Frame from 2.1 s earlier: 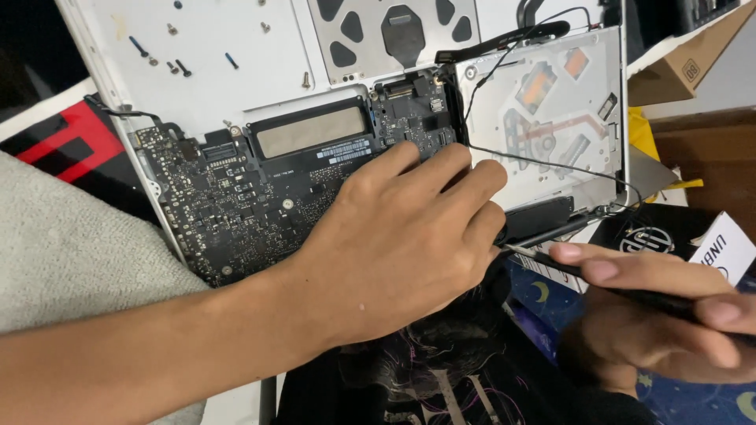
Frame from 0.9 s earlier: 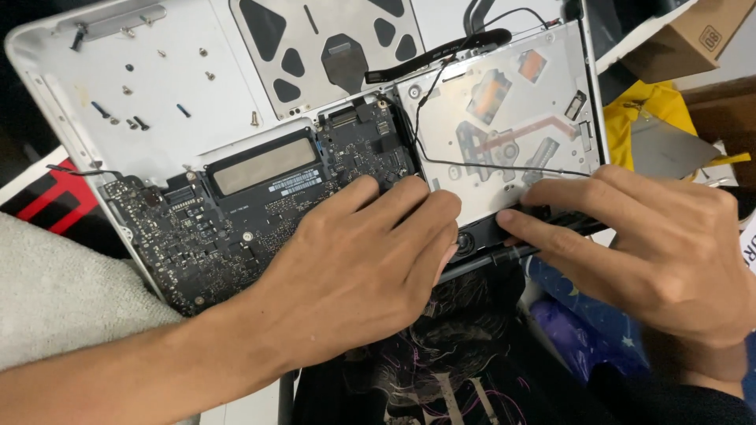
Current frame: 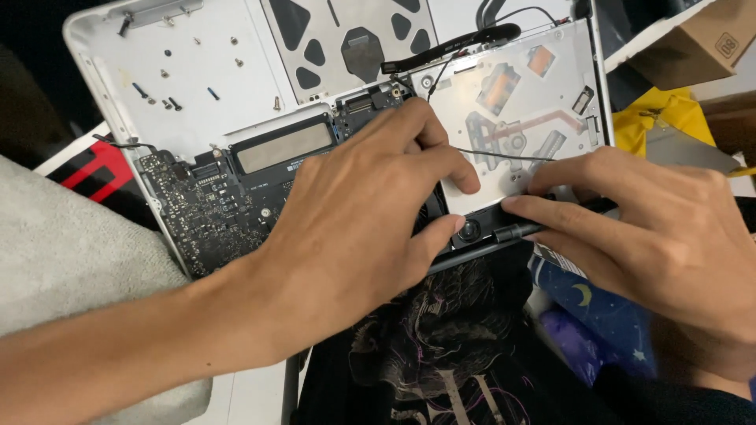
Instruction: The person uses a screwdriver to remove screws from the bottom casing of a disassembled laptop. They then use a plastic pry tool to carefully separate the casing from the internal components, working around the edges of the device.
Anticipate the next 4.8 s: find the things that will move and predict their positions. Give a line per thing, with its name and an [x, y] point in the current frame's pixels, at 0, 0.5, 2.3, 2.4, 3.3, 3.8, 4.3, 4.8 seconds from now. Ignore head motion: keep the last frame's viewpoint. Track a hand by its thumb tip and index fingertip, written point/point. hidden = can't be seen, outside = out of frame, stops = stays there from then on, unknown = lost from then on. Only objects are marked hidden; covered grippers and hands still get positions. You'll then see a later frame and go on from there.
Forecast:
black precision screwdriver: [565, 217] [566, 222] [611, 305] [620, 313] [621, 313] [606, 313] [602, 271] [582, 262]
left hand: [458, 226]/[465, 190] [460, 299]/[448, 282] [395, 290]/[476, 255] [396, 290]/[475, 256] [427, 298]/[472, 253] [437, 311]/[469, 252] [440, 309]/[482, 259] [440, 312]/[481, 258]
right hand: [535, 231]/[511, 193] [532, 227]/[515, 195] [604, 310]/[598, 280] [645, 331]/[567, 261] [615, 311]/[568, 268] [581, 328]/[547, 268] [629, 297]/[537, 247] [600, 246]/[519, 231]

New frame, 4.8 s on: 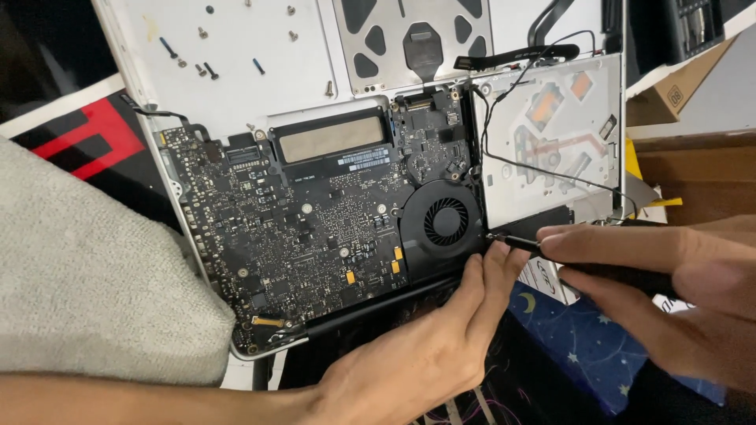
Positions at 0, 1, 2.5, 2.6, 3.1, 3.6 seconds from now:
black precision screwdriver: [626, 275] [603, 273] [592, 279] [592, 281] [615, 270] [616, 271]
left hand: [471, 320]/[513, 267] [463, 314]/[516, 266] [466, 314]/[514, 269] [466, 318]/[511, 270] [488, 329]/[521, 269] [514, 342]/[531, 276]
right hand: [660, 261]/[549, 242] [627, 357]/[593, 283] [665, 370]/[590, 311] [668, 364]/[595, 308] [669, 326]/[628, 277] [670, 307]/[646, 257]

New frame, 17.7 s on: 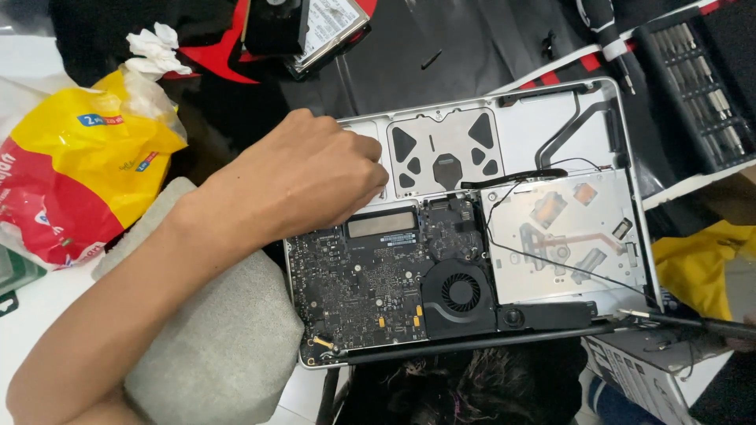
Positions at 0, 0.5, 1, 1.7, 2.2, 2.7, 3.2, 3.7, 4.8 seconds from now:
black precision screwdriver: hidden hidden outside hidden hidden hidden [597, 387] [577, 378] [517, 335]
left hand: [347, 170]/[330, 190] [370, 168]/[349, 177] outside outside [541, 423]/[546, 412] [544, 406]/[558, 400] outside/[551, 359] [464, 366]/[501, 337] [471, 371]/[494, 344]

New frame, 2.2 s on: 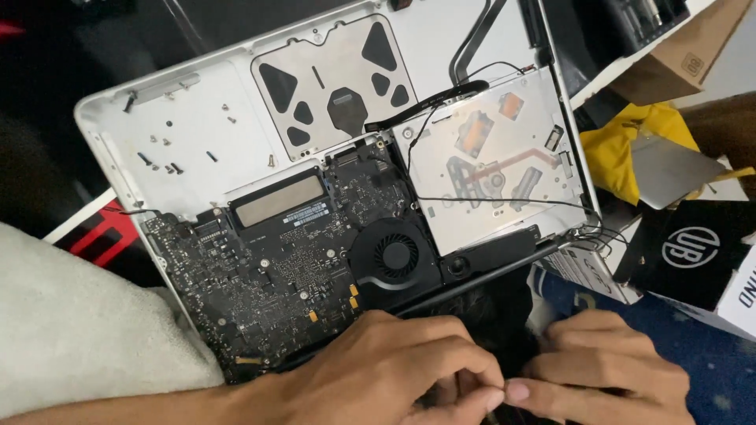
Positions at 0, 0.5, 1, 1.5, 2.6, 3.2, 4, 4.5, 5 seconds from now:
black precision screwdriver: hidden hidden [546, 322] [525, 318] [457, 289] [456, 309] [449, 294] [441, 294] [443, 297]
left hand: [496, 394]/[500, 379] [496, 375]/[509, 361] [481, 399]/[496, 304] [408, 338]/[443, 292] [421, 329]/[439, 297] [468, 317]/[496, 296] unknown
right hand: [525, 396]/[506, 382] [518, 379]/[515, 371] [516, 281]/[524, 270] [502, 288]/[502, 270] [460, 295]/[451, 256] [479, 306]/[446, 266] [461, 301]/[433, 255] [454, 300]/[427, 258] [447, 304]/[441, 257]

